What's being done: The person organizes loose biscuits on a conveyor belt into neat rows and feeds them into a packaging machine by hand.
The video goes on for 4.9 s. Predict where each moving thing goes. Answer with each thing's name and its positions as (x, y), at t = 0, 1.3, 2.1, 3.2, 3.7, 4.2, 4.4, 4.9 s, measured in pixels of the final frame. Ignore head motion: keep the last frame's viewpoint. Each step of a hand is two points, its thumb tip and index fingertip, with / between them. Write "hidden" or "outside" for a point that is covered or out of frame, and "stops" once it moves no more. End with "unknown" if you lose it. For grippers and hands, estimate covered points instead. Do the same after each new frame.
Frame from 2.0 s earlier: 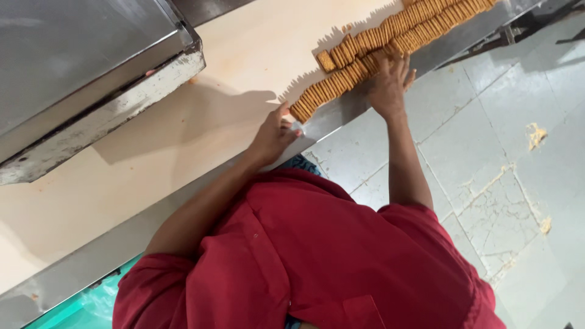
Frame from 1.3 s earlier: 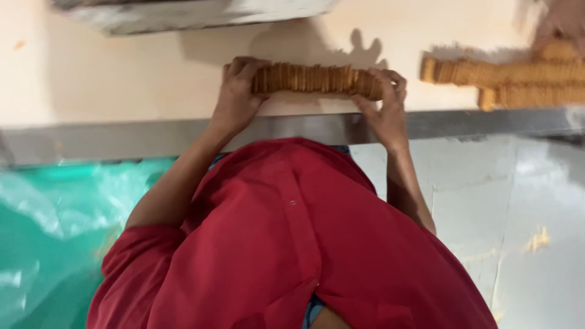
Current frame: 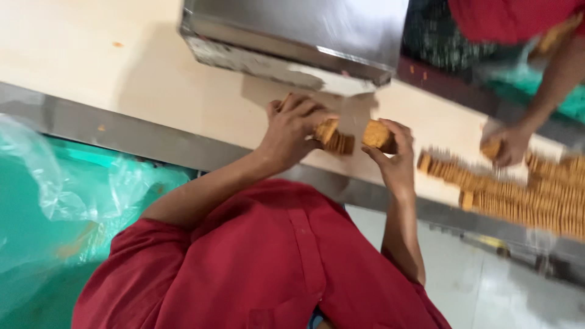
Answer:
row of biscuits: (322, 130) outside hidden hidden hidden hidden hidden hidden
small stack of biscuits: (378, 135) outside hidden hidden hidden hidden hidden hidden
small bunch of biscuits: (341, 143) (341, 143) (335, 158) hidden hidden hidden hidden hidden
row of biscuits: (457, 174) (457, 174) (457, 174) (483, 201) (457, 188) (328, 156) (321, 156) (306, 151)
left hand: (323, 141)/(334, 108) outside (320, 162)/(336, 136) (428, 204)/(452, 177) (413, 197)/(434, 165) (292, 161)/(294, 126) (297, 159)/(298, 131) (295, 161)/(298, 133)
right hand: (362, 145)/(379, 117) outside (361, 185)/(368, 171) (465, 200)/(508, 194) (450, 201)/(477, 181) (351, 173)/(369, 146) (342, 173)/(362, 147) (324, 169)/(335, 144)

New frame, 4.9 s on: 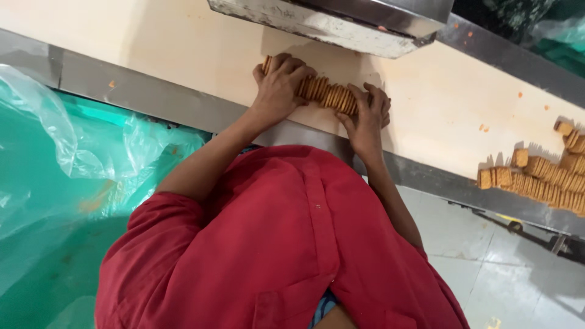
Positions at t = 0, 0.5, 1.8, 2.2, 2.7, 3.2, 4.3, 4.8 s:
row of biscuits: (320, 90) outside outside outside hidden hidden hidden hidden
small bunch of biscuits: hidden (332, 83) (332, 83) (332, 83) (334, 103) hidden (322, 115) (320, 103)
left hand: (307, 105)/(312, 73) outside outside outside (348, 108)/(353, 62) (330, 118)/(332, 99) (319, 126)/(318, 88) (318, 117)/(320, 81)
right hand: (337, 116)/(350, 88) (386, 28)/outside outside outside (397, 97)/(402, 73) (424, 151)/(443, 137) (334, 129)/(357, 97) (327, 124)/(336, 90)

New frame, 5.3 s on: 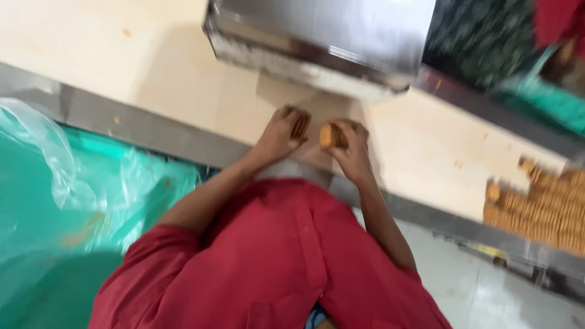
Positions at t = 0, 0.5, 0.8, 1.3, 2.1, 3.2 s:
small stack of biscuits: (333, 136) (361, 13) outside hidden hidden hidden
long wavy row of biscuits: hidden hidden (504, 100) (504, 100) (449, 145) (363, 139)
left hand: (304, 136)/(306, 116) (297, 130)/(310, 118) (298, 133)/(309, 119) (300, 131)/(311, 119) (374, 118)/(397, 98) (293, 145)/(300, 117)
right hand: (322, 148)/(331, 119) (344, 37)/outside outside (339, 55)/(349, 26) (466, 170)/(481, 167) (344, 176)/(366, 150)

